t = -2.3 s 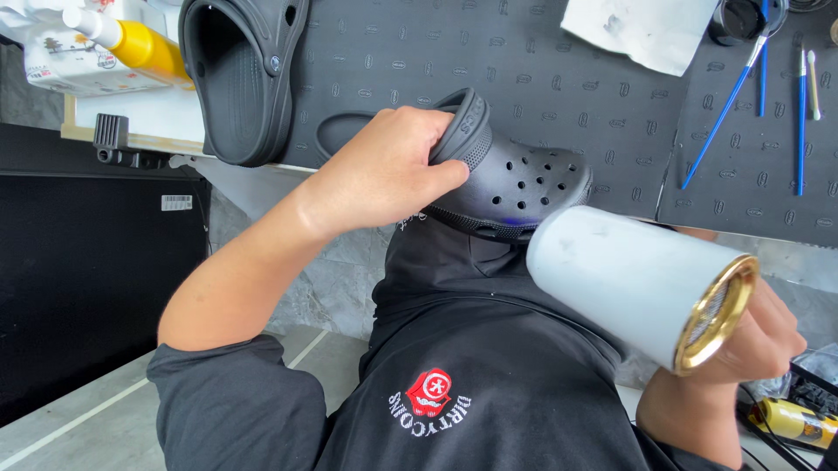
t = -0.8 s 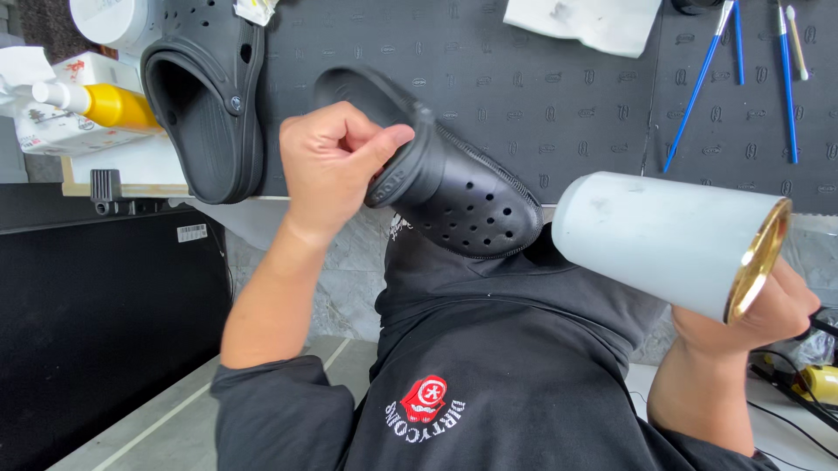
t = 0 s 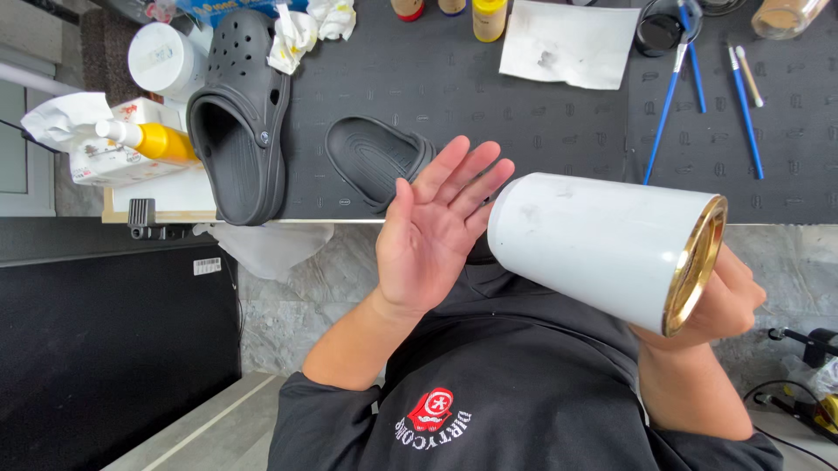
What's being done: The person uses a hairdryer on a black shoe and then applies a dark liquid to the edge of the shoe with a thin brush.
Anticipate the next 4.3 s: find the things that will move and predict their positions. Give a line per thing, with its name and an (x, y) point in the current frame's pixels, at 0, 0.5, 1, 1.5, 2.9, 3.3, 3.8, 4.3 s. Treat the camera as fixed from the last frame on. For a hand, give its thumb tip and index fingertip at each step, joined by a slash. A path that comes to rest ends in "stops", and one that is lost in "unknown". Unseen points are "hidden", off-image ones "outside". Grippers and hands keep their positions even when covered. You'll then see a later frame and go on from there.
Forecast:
black clog shoe: (409, 177) (409, 177) (409, 177) (440, 186) (424, 223) (447, 218) (465, 225) (483, 201)
white hairdryer with gold rim: (608, 251) (640, 227) (653, 193) (574, 132) (789, 123) outside (807, 108) (807, 108)
left hand: (398, 180)/(464, 142) (462, 150)/(453, 193) (467, 179)/(459, 171) (413, 176)/(397, 157) (375, 204)/(362, 190) (401, 183)/(395, 173) (419, 191)/(415, 181) (441, 161)/(472, 156)
right hand: (650, 241)/(664, 232) (689, 222)/(705, 212) (688, 202)/(704, 201) (607, 184)/(633, 157) (766, 177)/(827, 186) outside (669, 234)/(695, 223) (666, 198)/(674, 174)

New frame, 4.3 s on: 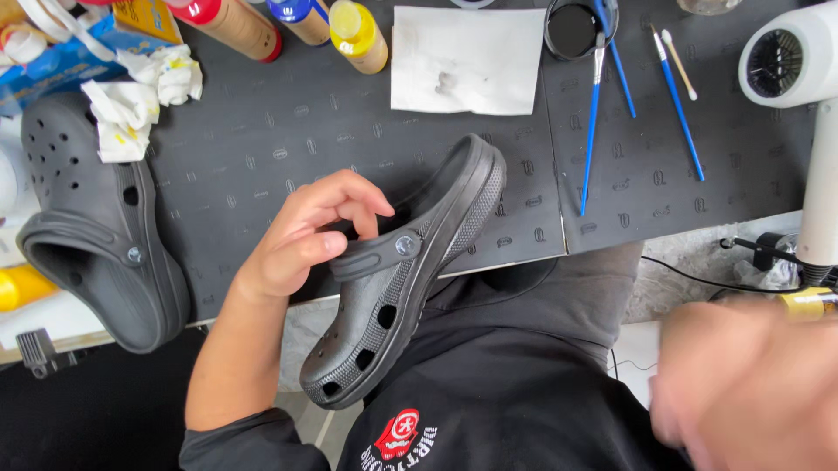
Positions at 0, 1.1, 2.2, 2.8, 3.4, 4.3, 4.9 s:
black clog shoe: (403, 268) (392, 233) (396, 216) (404, 223) (398, 221) (410, 213) (412, 222)
blue flat-tipped paintbrush: (592, 124) (617, 154) (650, 69) (561, 174) (658, 164) outside outside
left hand: (336, 245)/(376, 214) (417, 232)/(395, 235) (398, 243)/(371, 231) (399, 255)/(370, 250) (381, 252)/(358, 245) (415, 211)/(394, 215) (413, 232)/(404, 223)
right hand: (608, 228)/(613, 213) (655, 139)/(618, 151) (614, 173)/(664, 108) (472, 278)/(553, 179) (611, 211)/(663, 155) outside outside

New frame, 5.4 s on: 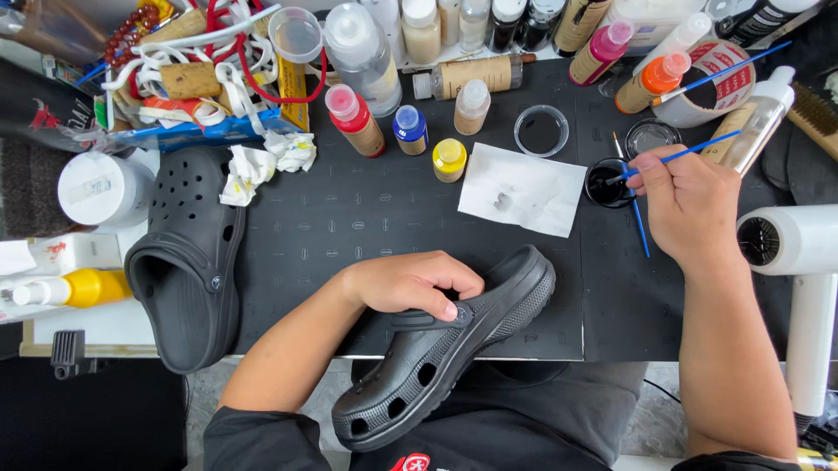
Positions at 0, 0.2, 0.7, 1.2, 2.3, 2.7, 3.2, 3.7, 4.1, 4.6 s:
blue flat-tipped paintbrush: (674, 157) (679, 161) (692, 166) (683, 178) (679, 197) (686, 193) (705, 200) (717, 245) (640, 324) (643, 317)
left hand: (450, 321)/(444, 309) (448, 321)/(440, 310) (439, 339)/(437, 322) (449, 339)/(444, 320) (447, 341)/(439, 327) (455, 343)/(440, 327) (461, 347)/(448, 330) (462, 356)/(458, 333) (460, 358)/(463, 333) (459, 350)/(463, 332)
right hand: (643, 143)/(635, 159) (647, 150)/(639, 165) (662, 168)/(651, 185) (698, 169)/(677, 179) (729, 206)/(699, 215) (738, 203)/(706, 214) (751, 213)/(718, 221) (782, 246)/(745, 248) (670, 316)/(640, 316) (655, 312)/(624, 311)

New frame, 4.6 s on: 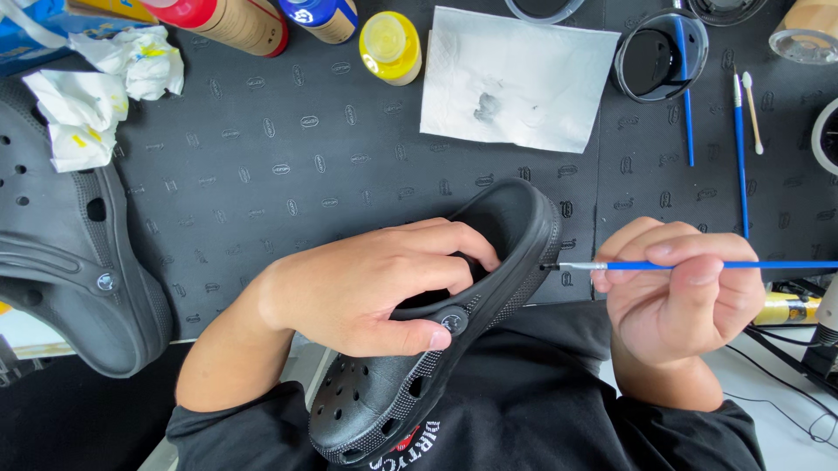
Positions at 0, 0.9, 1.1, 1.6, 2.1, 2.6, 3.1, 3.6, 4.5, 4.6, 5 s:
black clog shoe: (439, 322) (442, 327) (462, 323) (505, 272) (508, 269) (516, 273) (519, 272) stops
blue flat-tipped paintbrush: (694, 266) (724, 267) (747, 274) (815, 303) (808, 319) (831, 332) (833, 321) outside outside (836, 435) (814, 426)
left hand: (442, 343)/(447, 308) (408, 351)/(419, 321) (411, 362)/(428, 332) (447, 333)/(449, 297) (444, 335)/(455, 301) (446, 343)/(457, 309) (446, 346)/(458, 315) (445, 351)/(457, 319) (453, 356)/(459, 325) stops
right hand: (715, 261)/(666, 254) (762, 261)/(698, 259) (803, 278)/(730, 266) outside outside outside/(829, 302) outside outside outside outside/(795, 388) outside/(777, 383)

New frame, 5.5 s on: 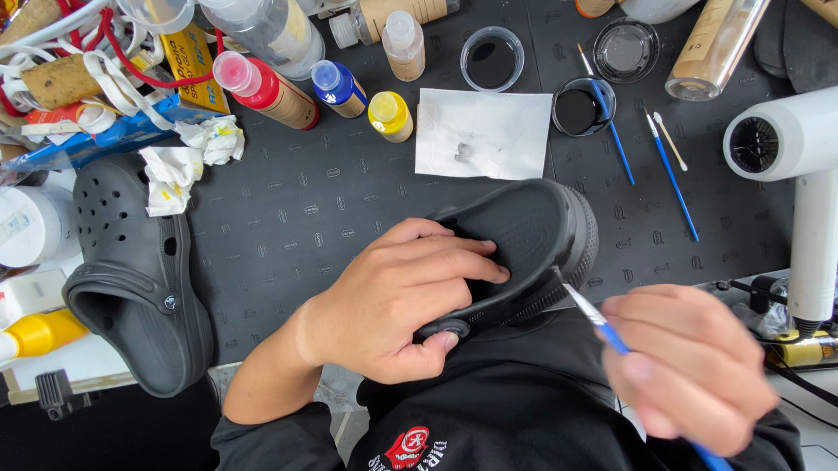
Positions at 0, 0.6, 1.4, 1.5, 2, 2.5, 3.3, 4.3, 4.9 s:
black clog shoe: (487, 275) (477, 267) (472, 266) (470, 264) stops
blue flat-tipped paintbrush: (644, 375) (554, 392) (578, 388) (559, 376) (529, 398) (571, 379) (562, 388) (598, 374) (569, 375)
left hand: (444, 340)/(447, 310) (443, 323)/(447, 290) (443, 316)/(440, 287) (443, 314)/(443, 285) (442, 310)/(443, 280) stops
right hand: (634, 405)/(645, 346) (543, 417)/(556, 367) (545, 406)/(563, 361) (531, 393)/(548, 357) (509, 398)/(524, 366) (539, 394)/(555, 347) (531, 404)/(552, 349) (558, 375)/(572, 327) (530, 387)/(550, 343)

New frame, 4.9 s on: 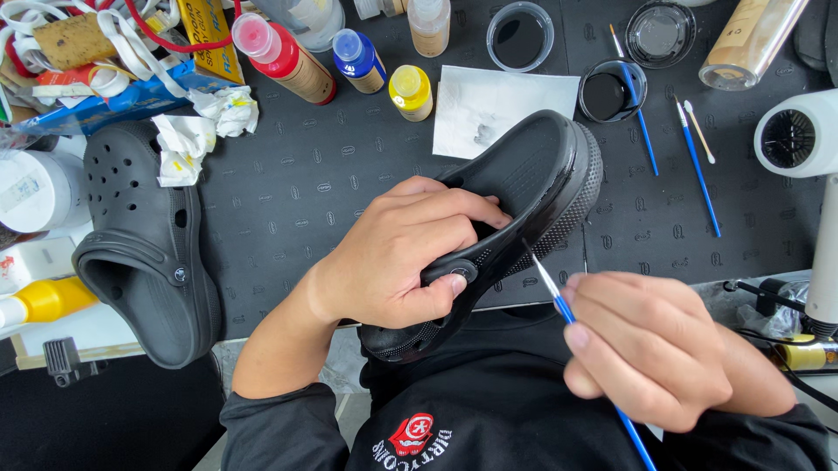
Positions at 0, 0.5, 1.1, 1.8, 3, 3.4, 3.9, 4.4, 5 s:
black clog shoe: (484, 239) (483, 236) (481, 233) (477, 230) (470, 222) stops
blue flat-tipped paintbrush: (591, 358) (551, 366) (561, 368) (588, 375) (646, 345) (527, 380) (553, 360) (532, 371) (533, 373)
left hand: (458, 288)/(460, 256) (458, 285)/(460, 253) (455, 284)/(458, 250) (453, 278)/(458, 243) (446, 261)/(444, 229) stops
right hand: (549, 369)/(572, 326) (520, 369)/(540, 336) (525, 368)/(545, 329) (542, 365)/(552, 323) (611, 317)/(610, 303) (504, 387)/(518, 351) (517, 355)/(531, 319) (498, 362)/(516, 331) (507, 375)/(522, 340)

